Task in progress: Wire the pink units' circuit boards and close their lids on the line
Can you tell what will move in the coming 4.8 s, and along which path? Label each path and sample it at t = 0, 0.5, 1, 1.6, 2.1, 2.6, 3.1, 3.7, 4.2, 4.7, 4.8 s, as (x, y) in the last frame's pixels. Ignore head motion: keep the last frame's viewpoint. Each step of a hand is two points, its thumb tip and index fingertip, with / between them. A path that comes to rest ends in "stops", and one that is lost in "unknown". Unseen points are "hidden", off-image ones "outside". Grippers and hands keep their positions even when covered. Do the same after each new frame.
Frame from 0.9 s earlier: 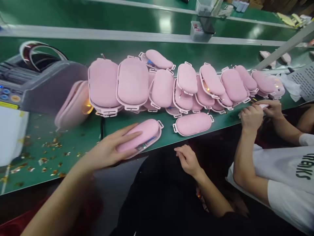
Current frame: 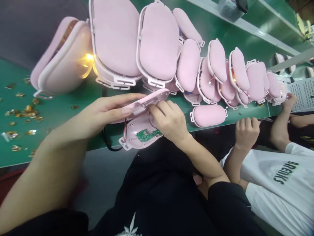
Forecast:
pink oval unit with lid: (145, 120) (131, 116) (77, 122) (74, 125) (72, 128) (73, 129) (89, 130) (91, 131) (116, 130) (129, 116) (130, 117)
left hand: (136, 107)/(144, 97) (134, 111)/(145, 100) (132, 123)/(151, 107) (133, 129)/(154, 115) (132, 128)/(151, 127) (132, 127)/(150, 127) (131, 124)/(153, 114) (132, 124)/(152, 114) (136, 135)/(149, 111) (127, 116)/(133, 99) (130, 120)/(136, 101)
right hand: (152, 109)/(149, 109) (146, 130)/(144, 131) (143, 131)/(138, 132) (146, 127)/(139, 134) (148, 131)/(141, 135) (146, 131)/(139, 136) (149, 130)/(141, 134) (150, 129)/(141, 134) (150, 136)/(142, 131) (117, 137)/(130, 138) (121, 134)/(129, 135)

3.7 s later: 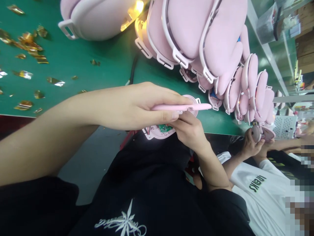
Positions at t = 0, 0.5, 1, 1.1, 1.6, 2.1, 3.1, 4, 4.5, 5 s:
pink oval unit with lid: (176, 114) (176, 113) (168, 96) (171, 98) (172, 99) (173, 103) (175, 102) (175, 103) (177, 104) (184, 107)
left hand: (180, 114)/(193, 108) (178, 127)/(193, 104) (175, 102)/(174, 84) (177, 108)/(179, 87) (172, 106)/(185, 95) (172, 108)/(186, 99) (170, 102)/(181, 95) (171, 104)/(181, 98) (171, 106)/(179, 99) (169, 109)/(178, 104)
right hand: (173, 121)/(162, 123) (167, 127)/(161, 119) (141, 119)/(148, 123) (145, 117)/(148, 119) (161, 122)/(159, 124) (176, 133)/(178, 137) (178, 116)/(168, 120) (174, 120)/(165, 121) (174, 122)/(165, 120) (175, 120)/(166, 123)

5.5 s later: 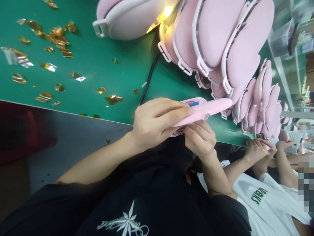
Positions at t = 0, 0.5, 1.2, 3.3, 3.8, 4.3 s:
pink oval unit with lid: (199, 113) (199, 112) (199, 114) (273, 159) stops
pink oval unit with lid: hidden hidden hidden (269, 118) (290, 105) (217, 131)
left hand: (185, 117)/(192, 113) (186, 119)/(192, 112) (186, 119)/(191, 112) (262, 120)/(282, 110) (259, 109)/(309, 75) (201, 129)/(188, 102)
right hand: (185, 128)/(178, 129) (181, 130)/(177, 131) (178, 131)/(175, 128) (212, 151)/(210, 147) (204, 155)/(210, 149) unknown

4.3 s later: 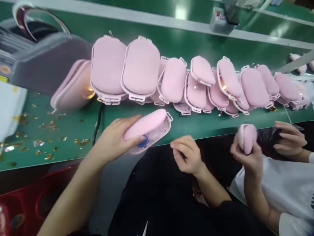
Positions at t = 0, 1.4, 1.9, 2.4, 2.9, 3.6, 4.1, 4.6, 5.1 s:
left hand: (145, 133)/(140, 117) (132, 123)/(136, 118) (129, 124)/(135, 118) (128, 123)/(134, 117) (126, 121)/(133, 116) (130, 125)/(131, 115) (130, 127)/(133, 118) (130, 129)/(133, 120) (128, 129)/(132, 119)

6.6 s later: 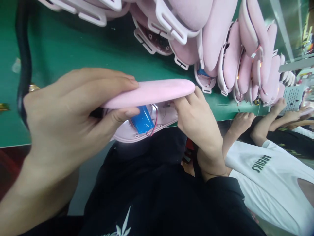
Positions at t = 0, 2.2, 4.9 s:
pink oval unit with lid: (148, 106) (274, 126) (274, 126)
right hand: (172, 104)/(162, 98) (198, 151)/(199, 151) (143, 119)/(140, 123)

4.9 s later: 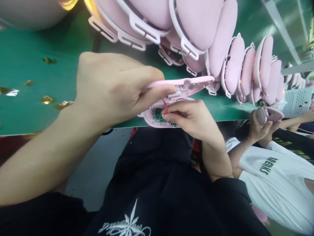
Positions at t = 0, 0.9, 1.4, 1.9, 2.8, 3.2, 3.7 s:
pink oval unit with lid: (176, 97) (176, 101) (176, 101) (174, 101) (181, 101) (178, 107) (178, 103)
left hand: (171, 88)/(154, 84) (173, 94)/(156, 89) (165, 93)/(157, 86) (169, 89)/(156, 87) (170, 92)/(164, 92) (174, 97)/(166, 92) (173, 95)/(163, 90)
right hand: (164, 115)/(161, 117) (168, 112)/(166, 113) (167, 113)/(162, 112) (163, 126)/(160, 117) (168, 118)/(164, 120) (176, 116)/(171, 119) (173, 116)/(166, 119)

